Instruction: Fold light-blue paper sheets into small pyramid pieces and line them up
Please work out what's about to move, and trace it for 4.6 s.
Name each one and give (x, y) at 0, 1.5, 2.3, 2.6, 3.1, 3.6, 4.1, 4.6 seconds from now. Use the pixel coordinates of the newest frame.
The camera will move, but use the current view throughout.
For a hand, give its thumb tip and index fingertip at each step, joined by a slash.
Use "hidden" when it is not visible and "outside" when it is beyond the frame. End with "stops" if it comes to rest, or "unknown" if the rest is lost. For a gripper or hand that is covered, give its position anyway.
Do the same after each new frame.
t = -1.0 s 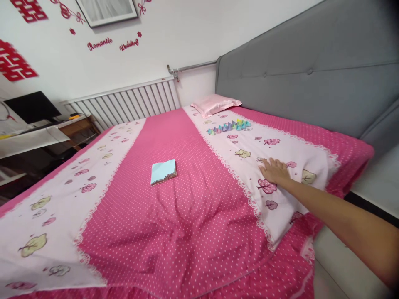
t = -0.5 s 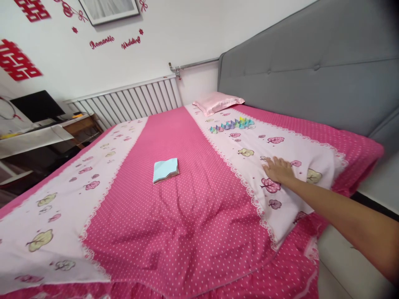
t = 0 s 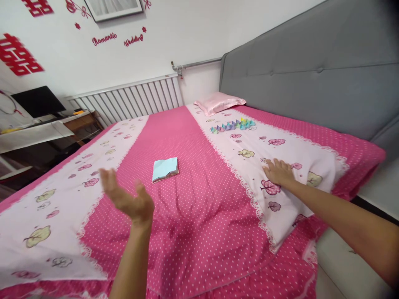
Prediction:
left hand: (139, 179)/(117, 168) (171, 173)/(171, 169) (174, 172)/(174, 172) (173, 173)/(173, 171) (174, 171)/(173, 172) (172, 171)/(174, 176) (171, 171)/(173, 176) (169, 173)/(172, 174)

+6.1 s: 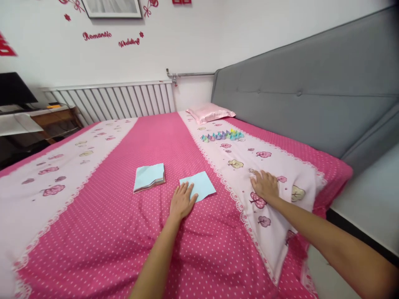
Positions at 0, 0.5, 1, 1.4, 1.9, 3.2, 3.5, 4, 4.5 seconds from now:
left hand: (195, 195)/(192, 185) (196, 194)/(192, 184) (195, 196)/(191, 187) (196, 199)/(191, 185) (201, 201)/(188, 186) (184, 201)/(187, 190) (186, 196)/(191, 192) (190, 203)/(192, 193) (184, 192)/(185, 199)
right hand: (252, 178)/(254, 171) (253, 177)/(255, 171) (239, 167)/(245, 164) (175, 189)/(178, 181) (201, 188)/(204, 177) (217, 185)/(207, 181) (212, 185)/(206, 182) (212, 189)/(207, 187) (208, 184)/(210, 188)

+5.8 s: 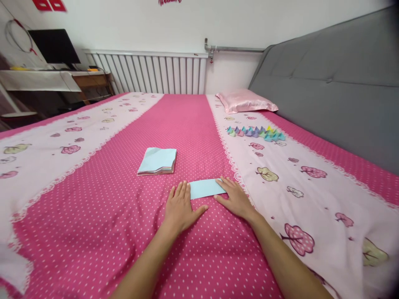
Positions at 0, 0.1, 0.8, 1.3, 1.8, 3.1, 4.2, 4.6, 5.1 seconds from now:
light-blue paper sheet: (206, 188) (206, 187) (199, 192) (196, 187) (199, 187) (206, 212) (206, 231) (203, 228) (205, 221)
left hand: (206, 206)/(189, 184) (204, 202)/(188, 184) (194, 188)/(201, 186) (192, 189)/(198, 186) (205, 198)/(207, 192) (207, 207)/(208, 213) (211, 227)/(209, 229) (214, 224)/(210, 226) (216, 221)/(213, 220)
right hand: (216, 195)/(216, 180) (219, 194)/(215, 182) (212, 206)/(202, 207) (212, 202)/(207, 199) (215, 196)/(221, 197) (220, 205)/(215, 187) (218, 234)/(212, 232) (214, 219)/(217, 217) (210, 211)/(218, 199)

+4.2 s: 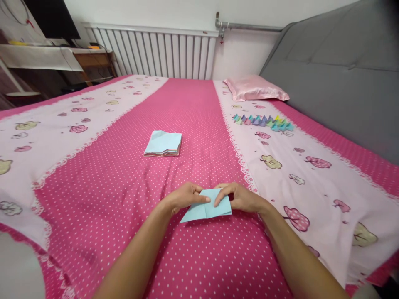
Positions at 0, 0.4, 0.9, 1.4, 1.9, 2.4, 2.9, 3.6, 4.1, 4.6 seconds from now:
light-blue paper sheet: (208, 205) (205, 203) (207, 197) (209, 195) (206, 185) (209, 178) (211, 176) (216, 174) (218, 178) (218, 178)
left hand: (213, 202)/(211, 205) (216, 199)/(211, 202) (218, 196)/(214, 197) (219, 189)/(212, 198) (212, 178)/(212, 188) (209, 174)/(211, 177) (214, 179)/(210, 181) (215, 180)/(214, 177) (205, 182)/(213, 174) (209, 177)/(209, 172)
right hand: (219, 208)/(213, 206) (216, 196)/(218, 195) (212, 189)/(220, 179) (218, 179)/(217, 186) (218, 177)/(212, 171) (214, 182)/(213, 184) (217, 177)/(216, 179) (220, 175)/(217, 175) (223, 183)/(224, 180) (222, 183)/(221, 183)

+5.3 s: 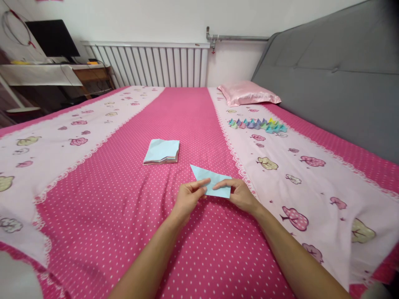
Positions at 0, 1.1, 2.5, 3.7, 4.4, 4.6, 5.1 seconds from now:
light-blue paper sheet: (213, 183) (212, 177) (210, 183) (219, 193) (221, 189) (220, 189) (214, 195)
left hand: (210, 189)/(210, 180) (214, 187)/(210, 183) (206, 180)/(206, 181) (213, 185)/(214, 183) (227, 200)/(216, 180) (224, 199)/(218, 181) (204, 194)/(214, 182)
right hand: (216, 194)/(212, 189) (219, 185)/(223, 175) (220, 189)/(218, 186) (219, 189)/(219, 176) (219, 188)/(219, 177) (217, 189)/(215, 177) (223, 189)/(211, 181)

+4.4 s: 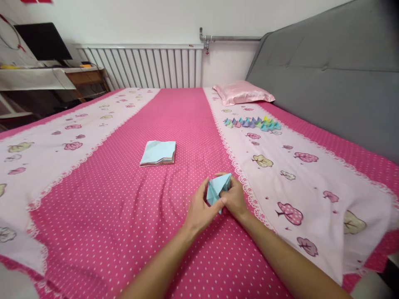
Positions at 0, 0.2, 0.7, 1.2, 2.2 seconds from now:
light-blue paper sheet: (218, 189) (216, 189) (211, 194) (209, 192) (207, 195)
left hand: (223, 199)/(212, 180) (220, 198)/(215, 180) (201, 194)/(210, 182) (202, 200)/(210, 188) (204, 200)/(202, 186)
right hand: (216, 188)/(216, 177) (214, 188)/(211, 177) (220, 188)/(207, 181) (212, 206)/(204, 186) (206, 208)/(207, 183)

